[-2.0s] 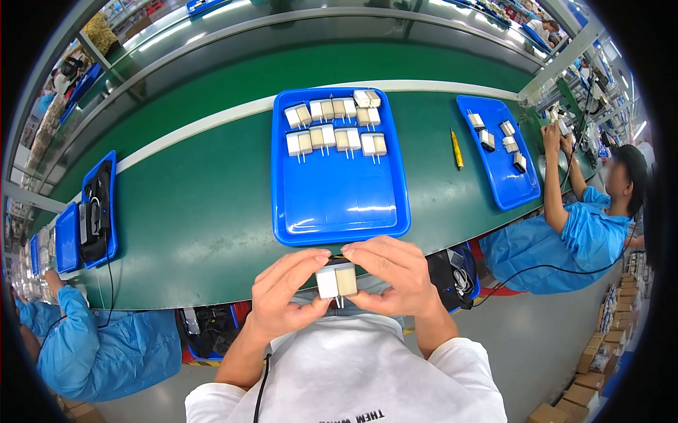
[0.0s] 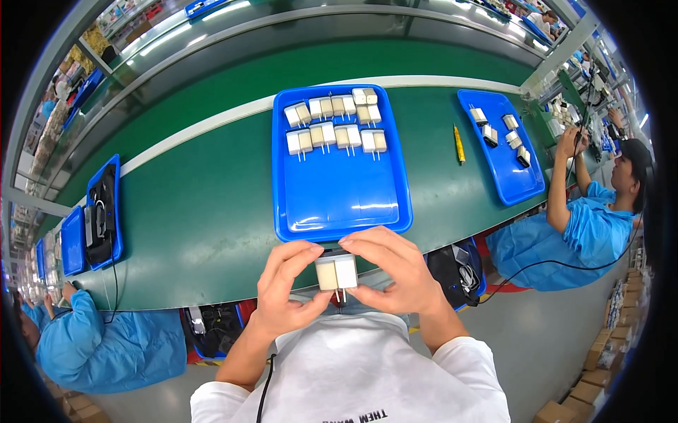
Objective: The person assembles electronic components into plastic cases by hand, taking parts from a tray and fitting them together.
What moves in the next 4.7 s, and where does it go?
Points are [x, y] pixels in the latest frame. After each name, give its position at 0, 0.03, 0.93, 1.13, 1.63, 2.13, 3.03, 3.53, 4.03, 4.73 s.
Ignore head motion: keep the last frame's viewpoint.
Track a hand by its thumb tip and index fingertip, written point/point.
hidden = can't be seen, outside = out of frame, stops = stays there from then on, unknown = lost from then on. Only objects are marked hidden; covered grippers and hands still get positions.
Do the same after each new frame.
white and beige plug charger: [336, 272] [336, 271] [330, 270] [324, 268] [333, 269] [331, 272] [324, 261] [321, 256] [325, 261] [326, 271]
left hand: [327, 289]/[317, 252] [327, 288]/[317, 252] [336, 291]/[314, 242] [331, 283]/[320, 252] [317, 278]/[326, 253] [314, 279]/[327, 257] [308, 271]/[321, 250] [311, 268]/[319, 246] [326, 273]/[325, 250] [330, 281]/[332, 257]
right hand: [353, 283]/[346, 243] [352, 284]/[346, 244] [352, 276]/[340, 253] [356, 278]/[341, 257] [352, 269]/[345, 264] [356, 272]/[357, 269] [338, 277]/[338, 270] [343, 265]/[344, 254] [359, 250]/[352, 242] [353, 277]/[350, 270]

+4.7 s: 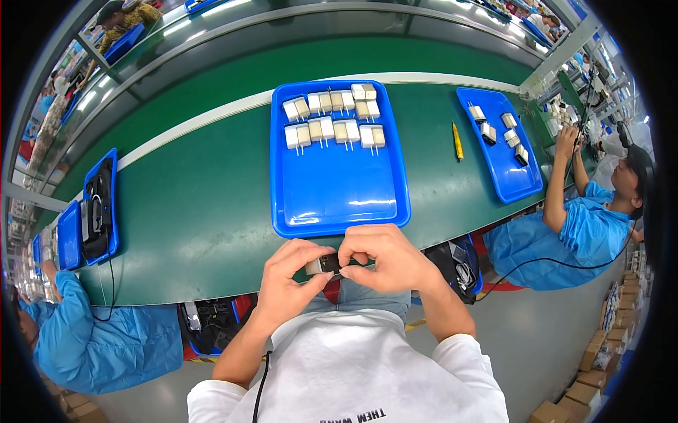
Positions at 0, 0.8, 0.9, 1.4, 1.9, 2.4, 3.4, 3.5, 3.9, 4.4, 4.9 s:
white and beige plug charger: [323, 264] [327, 254] [330, 254] [328, 247] [408, 200] [429, 180] stops
left hand: [327, 275]/[329, 251] [325, 264]/[325, 245] [326, 263]/[326, 245] [332, 253]/[332, 232] [406, 206]/[406, 175] [438, 231]/[455, 186] [444, 226]/[459, 190] [444, 226]/[462, 191] [440, 226]/[460, 184] [444, 217]/[439, 152] [357, 157]/[343, 109]
right hand: [350, 271]/[347, 263] [348, 255]/[344, 253] [349, 254]/[348, 254] [376, 209]/[378, 212] [409, 213]/[414, 196] [431, 185]/[438, 184] [428, 187]/[438, 185] [429, 187]/[438, 185] [430, 187]/[439, 186] [431, 187]/[441, 184] [429, 185]/[435, 182]

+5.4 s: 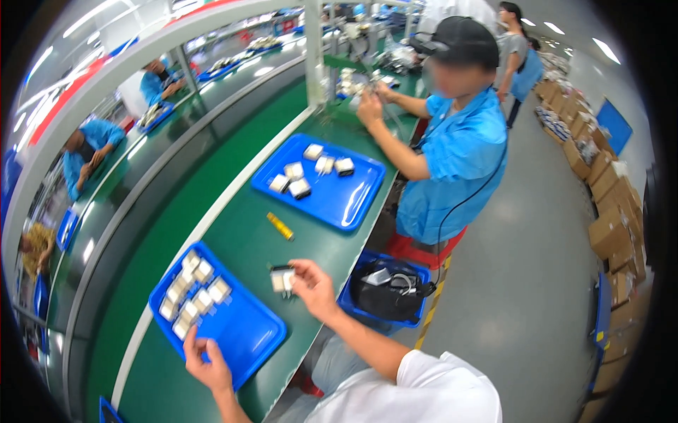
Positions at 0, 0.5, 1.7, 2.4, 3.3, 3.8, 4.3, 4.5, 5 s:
white and beige plug charger: [283, 279] [290, 278] [285, 280] [288, 282] [259, 351] [258, 351] [270, 337] [269, 339] [266, 346]
left hand: [209, 342]/[194, 327] [196, 351]/[187, 339] [195, 348]/[191, 339] [202, 349]/[197, 339] [236, 354]/[234, 353] [233, 351]/[232, 355] [236, 351]/[229, 342] [240, 350]/[231, 338] [240, 350]/[238, 351]
right hand: [290, 278]/[290, 263] [294, 279]/[295, 257] [289, 280]/[291, 261] [292, 281]/[292, 263] [263, 347]/[250, 329] [262, 349]/[249, 332] [271, 335]/[261, 317] [269, 339]/[260, 320] [267, 347]/[256, 328]

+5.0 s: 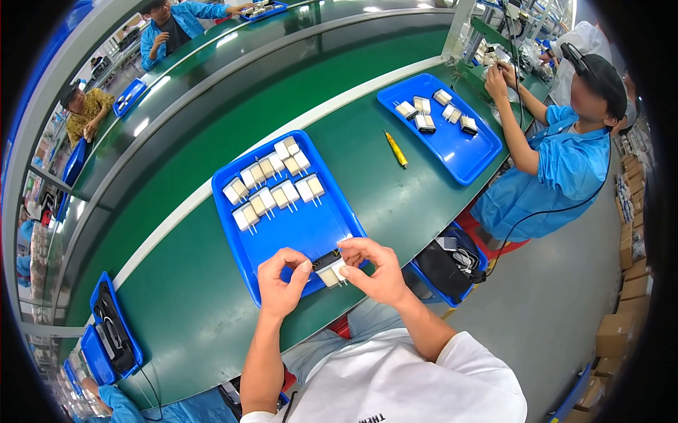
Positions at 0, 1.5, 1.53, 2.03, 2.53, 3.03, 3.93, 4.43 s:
white and beige plug charger: [332, 269] [327, 257] [327, 257] [322, 258] [305, 242] [297, 167] stops
white and beige plug charger: [425, 124] [425, 124] [425, 124] [425, 124] [425, 124] [425, 124] [426, 123] [416, 193]
left hand: [308, 263]/[304, 263] [326, 278]/[297, 232] [326, 278]/[298, 232] [319, 279]/[301, 238] [304, 261]/[288, 231] [292, 189]/[279, 159] [209, 255]/[198, 243] [230, 269]/[217, 252]
right hand: [342, 270]/[340, 246] [337, 261]/[344, 222] [337, 262]/[343, 223] [330, 260]/[334, 224] [373, 217]/[380, 199] [375, 218]/[375, 205] [424, 129]/[437, 127] [412, 211]/[417, 179]

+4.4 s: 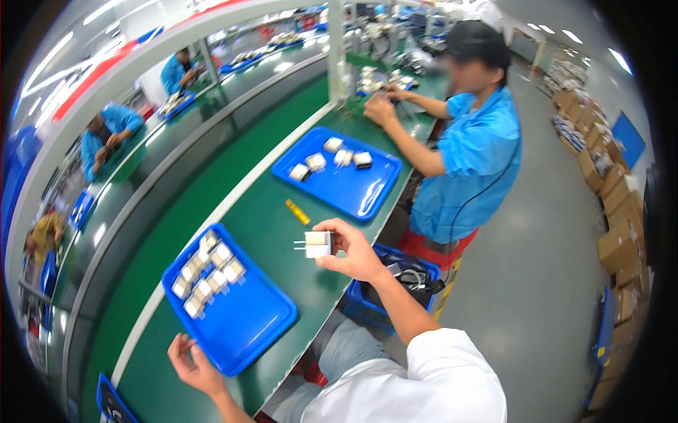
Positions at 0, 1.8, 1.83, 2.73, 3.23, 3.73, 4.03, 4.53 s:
white and beige plug charger: [319, 244] [268, 340] [268, 340] [269, 359] [271, 361] [271, 362] [271, 359] [260, 346]
left hand: [194, 347]/[180, 335] [260, 349]/[255, 336] [261, 349]/[255, 336] [274, 374]/[246, 351] [274, 375]/[248, 354] [273, 373]/[249, 355] [275, 370]/[250, 353] [269, 362]/[251, 338]
right hand: [318, 261]/[315, 232] [277, 344]/[262, 324] [277, 343]/[262, 323] [285, 365]/[256, 339] [286, 364]/[261, 342] [284, 364]/[261, 343] [286, 360]/[260, 340] [273, 364]/[249, 329]

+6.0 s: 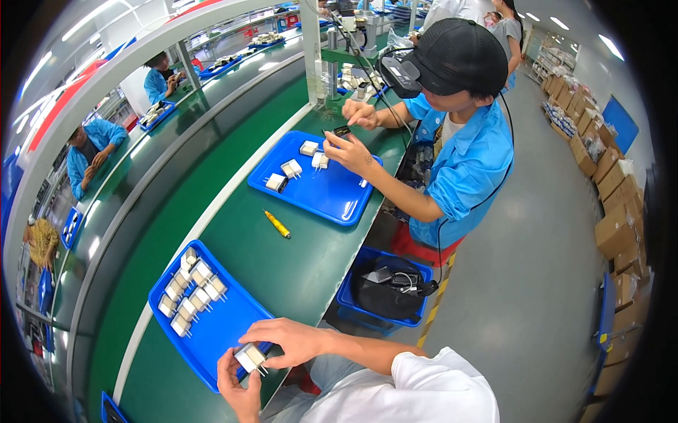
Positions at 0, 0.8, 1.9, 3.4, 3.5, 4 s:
white and beige plug charger: [250, 356] [280, 326] [280, 325] [285, 333] [283, 341] [267, 370]
left hand: [255, 372]/[229, 349] [285, 342]/[260, 323] [286, 339]/[257, 323] [289, 350]/[266, 326] [288, 356]/[264, 333] [272, 381]/[248, 364]
right hand: [269, 363]/[244, 342] [302, 328]/[275, 306] [300, 327]/[275, 304] [301, 339]/[280, 314] [299, 345]/[279, 321] [279, 369]/[258, 352]

